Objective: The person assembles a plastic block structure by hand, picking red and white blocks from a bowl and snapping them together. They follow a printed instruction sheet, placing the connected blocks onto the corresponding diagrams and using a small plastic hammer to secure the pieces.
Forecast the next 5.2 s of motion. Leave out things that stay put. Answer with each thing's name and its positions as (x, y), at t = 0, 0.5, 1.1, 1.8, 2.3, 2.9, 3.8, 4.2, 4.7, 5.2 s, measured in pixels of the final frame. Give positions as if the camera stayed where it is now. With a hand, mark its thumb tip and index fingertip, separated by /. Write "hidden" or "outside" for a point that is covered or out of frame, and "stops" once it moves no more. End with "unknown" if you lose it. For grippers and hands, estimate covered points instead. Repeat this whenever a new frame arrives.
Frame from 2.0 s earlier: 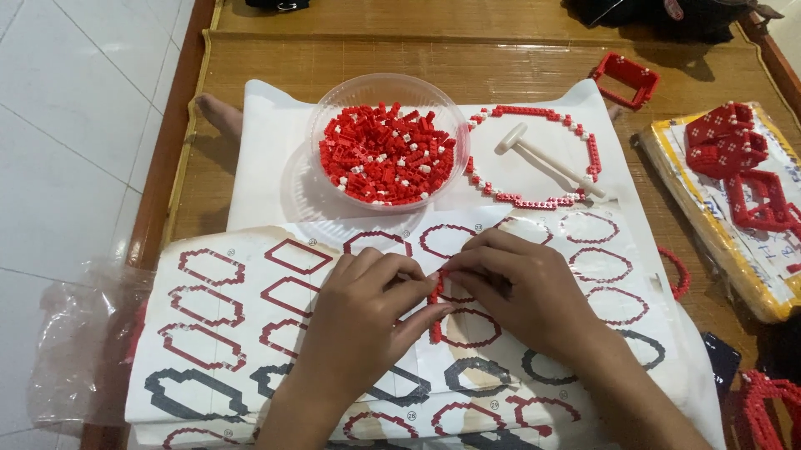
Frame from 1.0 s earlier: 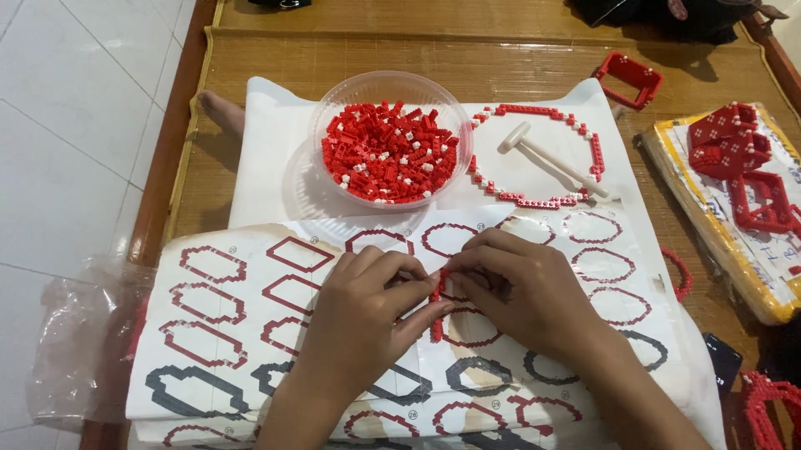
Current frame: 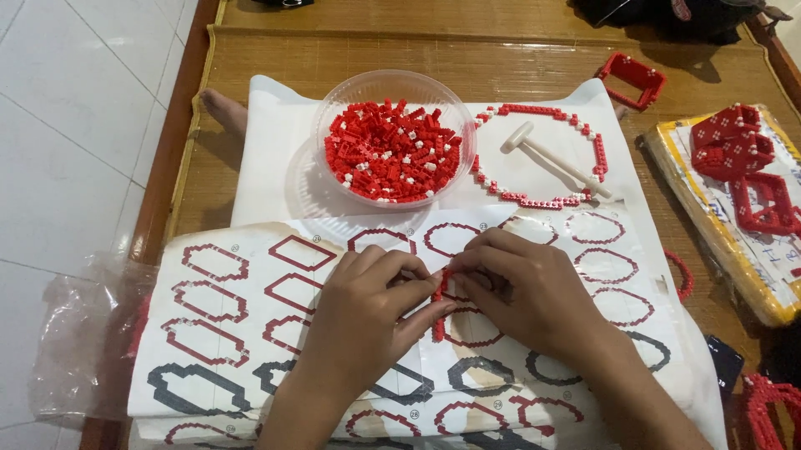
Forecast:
red block strip assembly: (439, 305) (441, 304) (445, 284) (456, 277) (457, 281) (457, 272) (454, 268) (455, 265) stops
tiny white block: hidden hidden hidden hidden hidden hidden hidden (518, 249) (474, 263) (475, 260)
left hand: (453, 302)/(438, 290) (446, 301)/(437, 289) (439, 295)/(445, 280) (435, 277)/(463, 262) (438, 281)/(461, 268) (435, 267)/(449, 264) (429, 274)/(454, 258) (440, 269)/(459, 254) stops
right hand: (457, 276)/(452, 272) (455, 278)/(452, 281) (558, 168)/(550, 153) (644, 156)/(638, 144) (587, 200)/(586, 181) (442, 164)/(437, 166) (451, 164)/(448, 168) (531, 259)/(517, 251) (485, 272)/(477, 266) (486, 270)/(480, 266)

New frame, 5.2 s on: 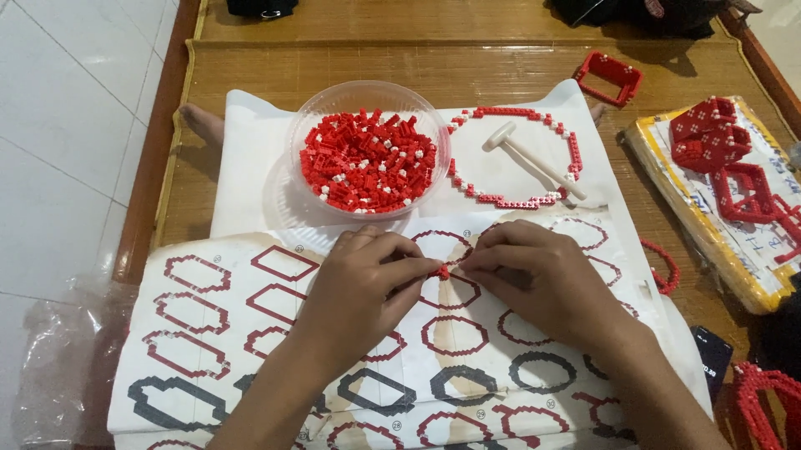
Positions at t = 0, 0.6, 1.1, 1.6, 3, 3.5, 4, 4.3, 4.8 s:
red block strip assembly: (442, 273) (445, 273) (445, 274) (445, 274) (442, 275) (441, 274) (441, 273) (418, 289) (428, 281)
tiny red block: hidden hidden hidden hidden hidden hidden (394, 150) (468, 241) (454, 269)
left hand: (423, 278)/(441, 264) (432, 276)/(441, 267) (432, 276)/(440, 267) (432, 279)/(439, 272) (434, 281)/(436, 266) (430, 283)/(432, 269) (421, 286)/(433, 266) (432, 282)/(435, 271) (431, 282)/(429, 281)
right hand: (467, 275)/(461, 272) (462, 279)/(454, 271) (460, 278)/(453, 269) (461, 279)/(453, 278) (407, 166)/(405, 164) (398, 153)/(392, 158) (404, 156)/(395, 148) (479, 245)/(467, 237) (461, 280)/(458, 262)

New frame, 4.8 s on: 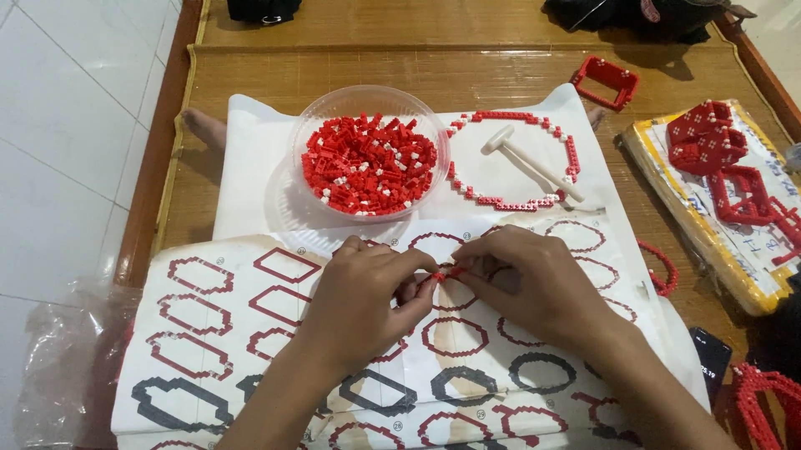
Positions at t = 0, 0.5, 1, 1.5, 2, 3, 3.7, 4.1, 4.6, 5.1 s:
small white plastic hammer: (531, 162) (531, 162) (531, 162) (531, 162) (529, 145) (484, 263) (535, 125) (525, 149) (518, 156) hidden
left hand: (432, 283)/(430, 282) (431, 288)/(431, 281) (431, 287)/(431, 280) (434, 290)/(431, 285) (426, 270)/(431, 259) (417, 271)/(421, 258) (419, 282)/(425, 273) (415, 283)/(428, 263) (422, 285)/(433, 268) (419, 291)/(428, 269)
right hand: (461, 281)/(458, 264) (456, 281)/(444, 264) (453, 282)/(443, 264) (461, 288)/(452, 280) (536, 155)/(527, 137) (489, 275)/(472, 263) (528, 134)/(526, 116) (527, 150)/(525, 139) (519, 139)/(512, 136) (420, 150)/(419, 150)

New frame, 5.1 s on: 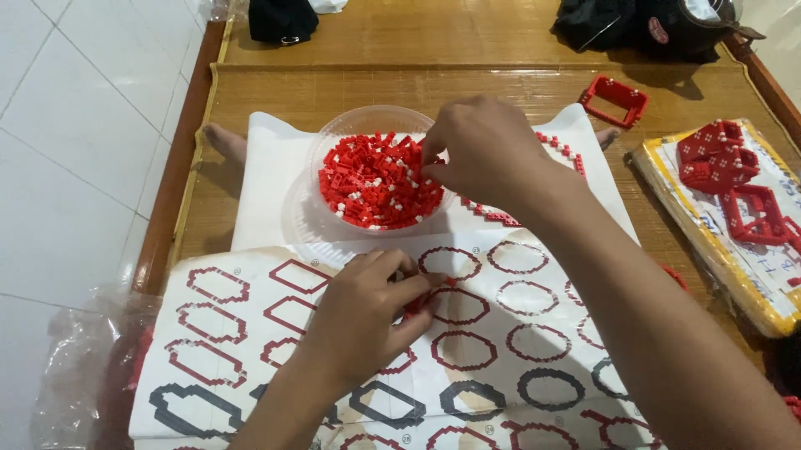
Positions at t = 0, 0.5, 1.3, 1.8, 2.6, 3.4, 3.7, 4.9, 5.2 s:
red block strip assembly: (425, 295) (445, 288) (446, 290) (445, 287) (448, 287) (446, 289) (445, 287) (419, 297) (421, 295)
left hand: (430, 304)/(438, 283) (419, 304)/(438, 284) (424, 292)/(443, 283) (423, 294)/(444, 284) (427, 291)/(443, 288) (429, 294)/(443, 287) (426, 292)/(437, 286) (426, 296)/(421, 284) (424, 302)/(416, 281)
right hand: (432, 166)/(431, 167) (445, 185)/(437, 188) (464, 296)/(454, 284) (460, 293)/(454, 283) (458, 291)/(456, 288) (457, 295)/(454, 291) (463, 274)/(455, 272) (440, 160)/(438, 157) (408, 169)/(395, 165)

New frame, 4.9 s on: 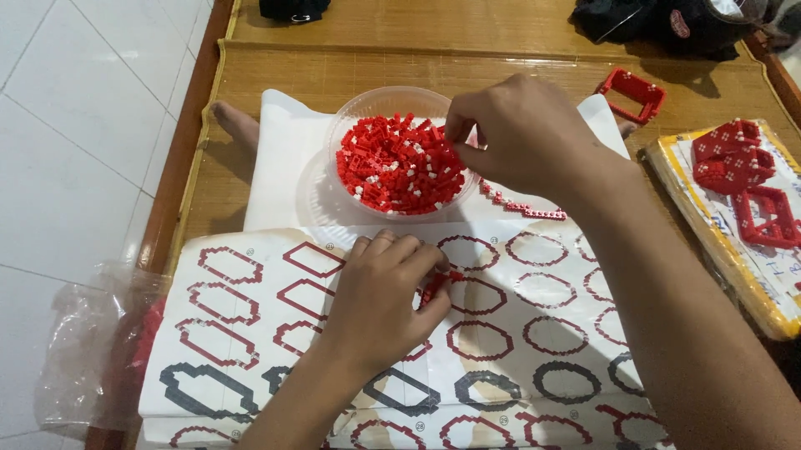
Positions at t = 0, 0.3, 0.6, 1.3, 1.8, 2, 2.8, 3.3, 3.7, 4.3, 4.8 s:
red block strip assembly: (436, 285) (437, 283) (439, 281) (436, 282) (438, 286) (437, 289) (439, 308) stops
tiny red block: hidden hidden hidden hidden (424, 139) (507, 203) (499, 294) (466, 284) (465, 283) (463, 283) hidden
left hand: (443, 285)/(438, 272) (440, 291)/(432, 269) (436, 296)/(428, 273) (441, 291)/(435, 272) (440, 294)/(435, 275) (448, 290)/(447, 274) (459, 290)/(450, 294) (457, 293)/(442, 300) (456, 292)/(444, 300) (459, 294)/(456, 283) (458, 294)/(454, 283)
right hand: (463, 145)/(460, 143) (429, 153)/(416, 149) (391, 168)/(368, 166) (395, 136)/(367, 143) (430, 147)/(421, 133) (513, 208)/(510, 191) (505, 298)/(497, 292) (478, 288)/(472, 280) (478, 286)/(471, 280) stops

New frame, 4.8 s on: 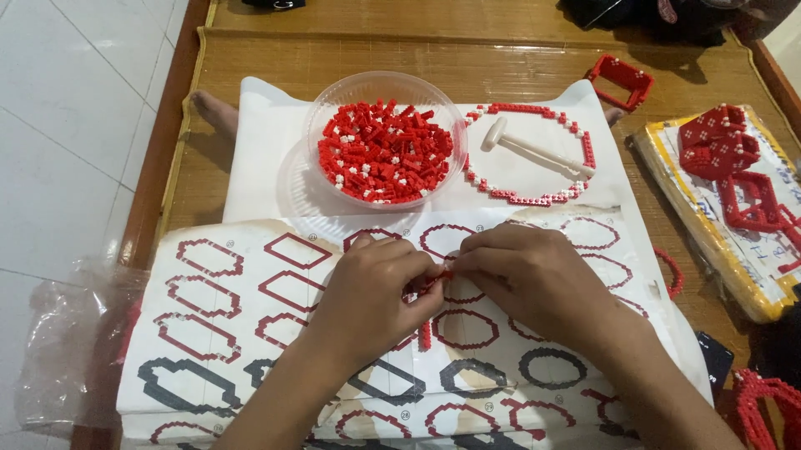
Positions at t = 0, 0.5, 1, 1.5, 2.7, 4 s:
right hand: (464, 272)/(450, 267) (462, 274)/(447, 273) (463, 269)/(447, 255) (466, 272)/(456, 258) (465, 274)/(460, 257) (483, 288)/(449, 276)

